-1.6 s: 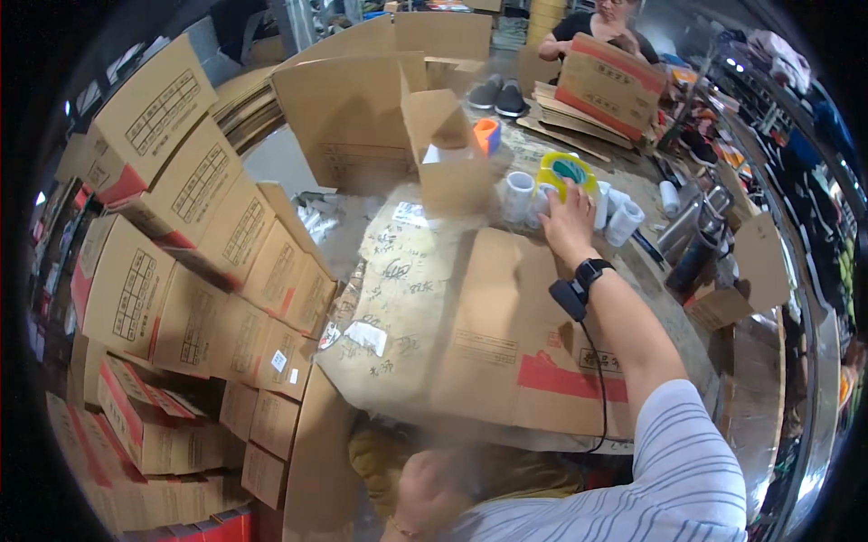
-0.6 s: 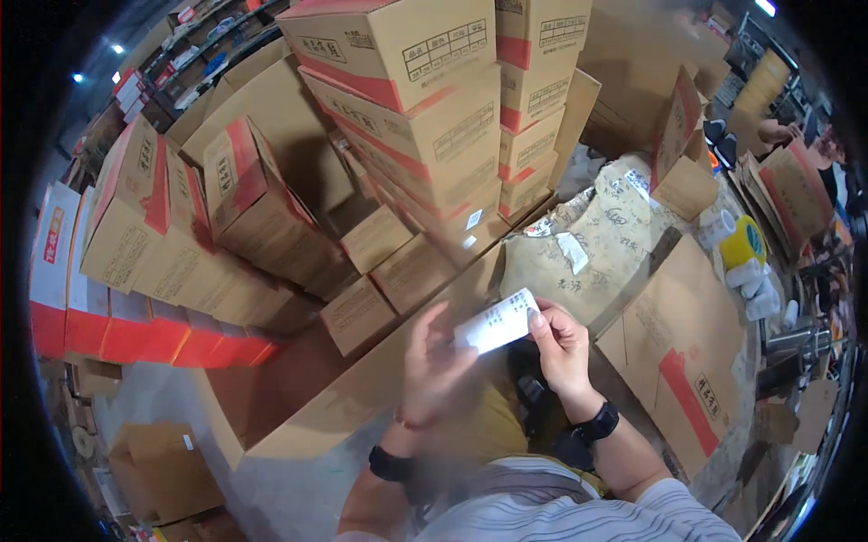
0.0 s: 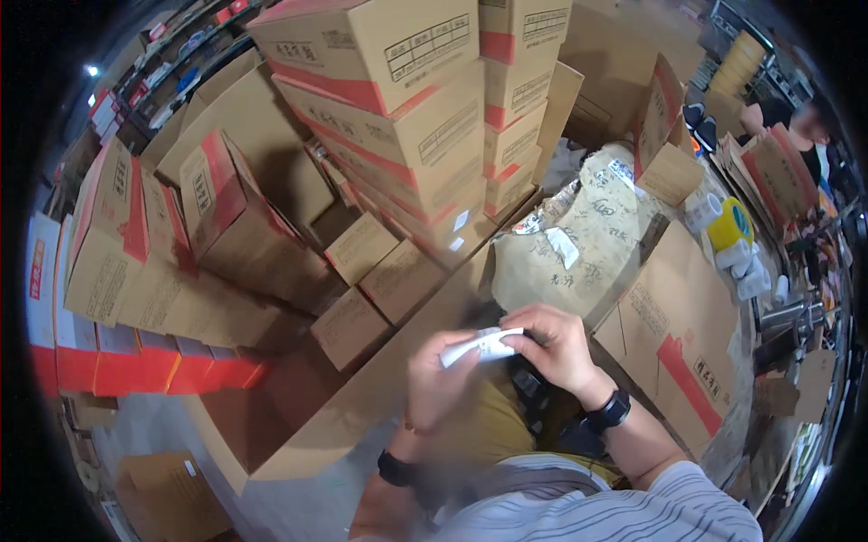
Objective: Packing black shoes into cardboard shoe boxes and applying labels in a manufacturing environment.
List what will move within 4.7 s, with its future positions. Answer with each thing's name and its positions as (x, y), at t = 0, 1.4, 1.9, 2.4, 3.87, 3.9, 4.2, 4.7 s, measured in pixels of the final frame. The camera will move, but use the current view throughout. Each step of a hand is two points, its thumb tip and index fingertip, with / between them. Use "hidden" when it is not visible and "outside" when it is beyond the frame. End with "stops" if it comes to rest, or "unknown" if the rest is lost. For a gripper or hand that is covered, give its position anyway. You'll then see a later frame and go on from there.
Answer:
white label roll: (481, 347) (414, 320) (401, 296) (400, 305) (342, 346) (341, 348) (330, 357) (296, 394)
small white label: hidden hidden hidden hidden (321, 291) (320, 301) (304, 313) (300, 211)
left hand: (477, 349)/(474, 335) (403, 332)/(383, 304) (391, 303)/(385, 293) (377, 320)/(371, 297) (352, 354)/(347, 342) (350, 355)/(346, 343) (339, 361)/(335, 350) (295, 399)/(282, 392)
right hand: (511, 338)/(508, 332) (435, 266)/(440, 237) (448, 287)/(442, 284) (431, 158)/(448, 143) (374, 329)/(328, 309) (369, 332)/(324, 313) (344, 339)/(309, 329) (278, 245)/(319, 208)

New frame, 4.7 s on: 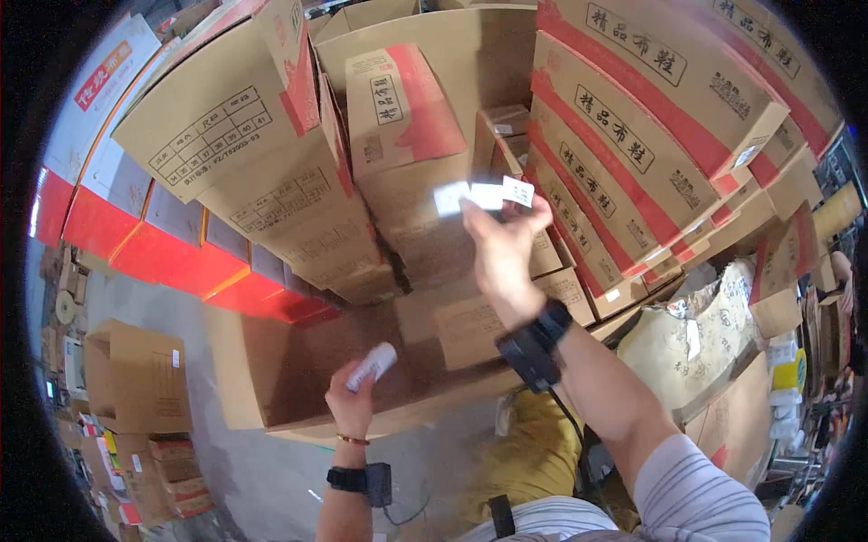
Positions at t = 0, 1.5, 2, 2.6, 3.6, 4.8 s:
white label roll: (372, 366) (380, 357) (387, 351) (374, 364) (782, 417) (785, 377)
small white label: (518, 191) (435, 249) stops
left hand: (369, 370)/(356, 357) (381, 363)/(375, 350) (385, 359)/(372, 349) (368, 365)/(362, 357) (672, 462)/(683, 427) (679, 472)/(687, 455)
right hand: (467, 210)/(525, 196) (398, 351)/(394, 347) (461, 301)/(455, 293) (447, 324)/(437, 318) (775, 425)/(780, 422) (785, 406)/(788, 406)

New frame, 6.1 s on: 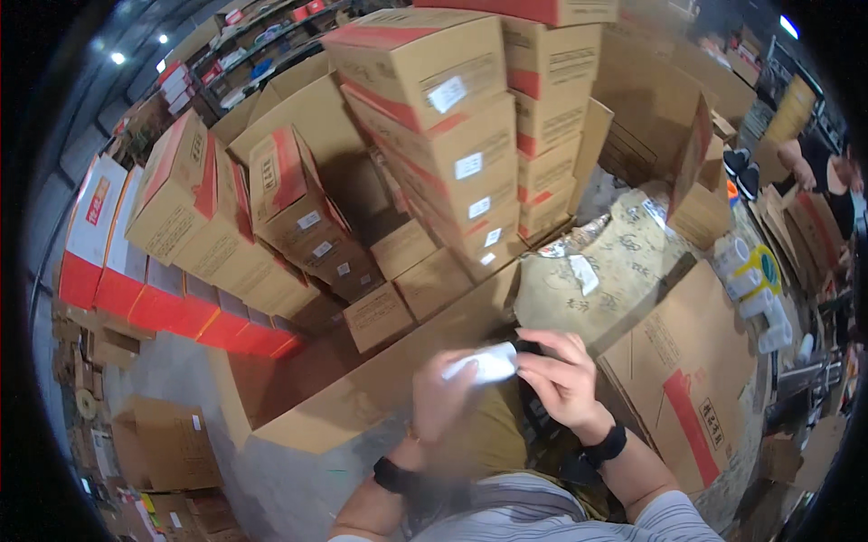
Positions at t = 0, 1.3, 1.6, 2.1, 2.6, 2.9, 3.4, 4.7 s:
white label roll: (481, 364) (362, 336) (361, 337) (350, 339) (552, 332) (768, 325) hidden (765, 317)
wide white label roll: (731, 255) (731, 255) (731, 255) (731, 255) (731, 255) (731, 255) (731, 255) (559, 350)
left hand: (476, 364)/(472, 356) (367, 338)/(362, 331) (347, 341)/(356, 338) (338, 343)/(335, 338) (515, 382)/(506, 337) (534, 400)/(544, 378) (566, 409)/(576, 390) (567, 360)/(567, 333)
right hand: (524, 373)/(521, 357) (379, 332)/(374, 323) (383, 307)/(385, 302) (400, 296)/(398, 286) (567, 341)/(566, 324) (763, 334)/(769, 334) (759, 295)/(767, 287) (610, 348)/(605, 343)

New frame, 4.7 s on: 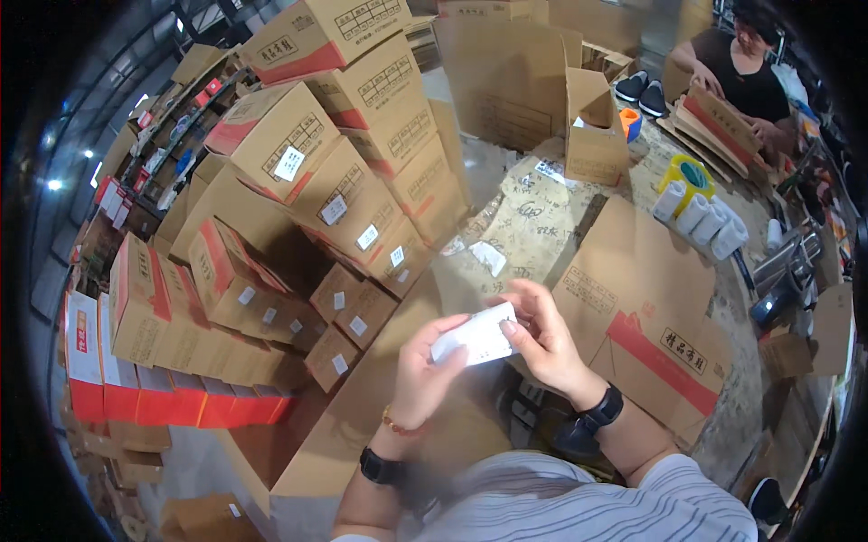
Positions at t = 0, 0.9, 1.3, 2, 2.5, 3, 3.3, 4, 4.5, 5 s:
wide white label roll: (476, 336) (458, 346) (466, 345) (445, 337) (434, 320) (432, 342) (437, 365) (425, 367) (399, 336) (382, 315)
small white label: hidden hidden hidden (440, 281) (436, 174) (433, 79) outside (432, 157) (428, 173) (421, 177)
left hand: (469, 344)/(464, 319) (450, 366)/(433, 330) (449, 353)/(447, 338) (445, 344)/(446, 327) (420, 328)/(424, 310) (414, 344)/(413, 338) (427, 373)/(419, 360) (409, 378)/(403, 363) (387, 348)/(374, 330) (371, 330)/(346, 307)
right hand: (507, 320)/(501, 317) (491, 333)/(490, 289) (495, 338)/(500, 289) (466, 331)/(446, 302) (461, 311)/(452, 279) (423, 137)/(462, 88) (411, 41)/outside (441, 160)/(442, 158) (436, 176)/(441, 175) (406, 238)/(402, 232)

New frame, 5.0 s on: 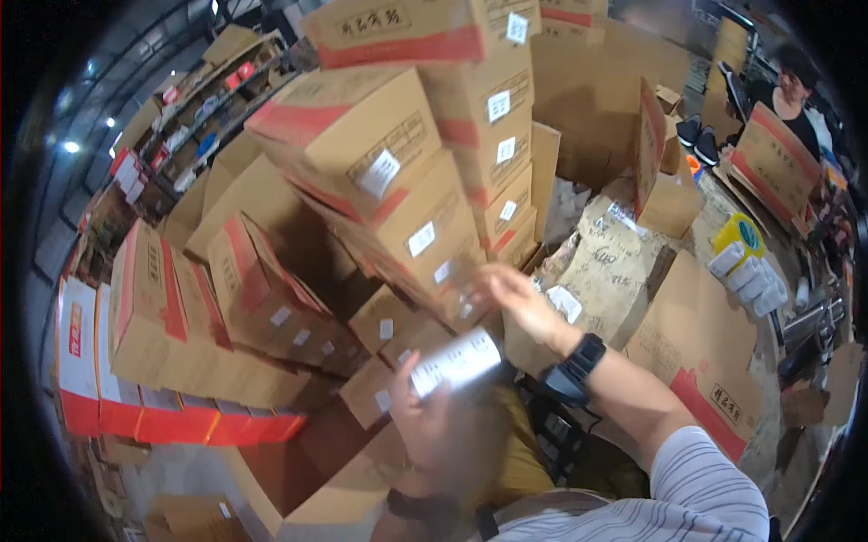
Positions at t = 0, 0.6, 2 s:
wide white label roll: (454, 363) (480, 372) (469, 371)
left hand: (449, 384)/(416, 353) (472, 371)/(464, 359) (438, 373)/(445, 364)
right hand: (490, 279)/(480, 269) (500, 379)/(487, 345) (520, 256)/(526, 250)

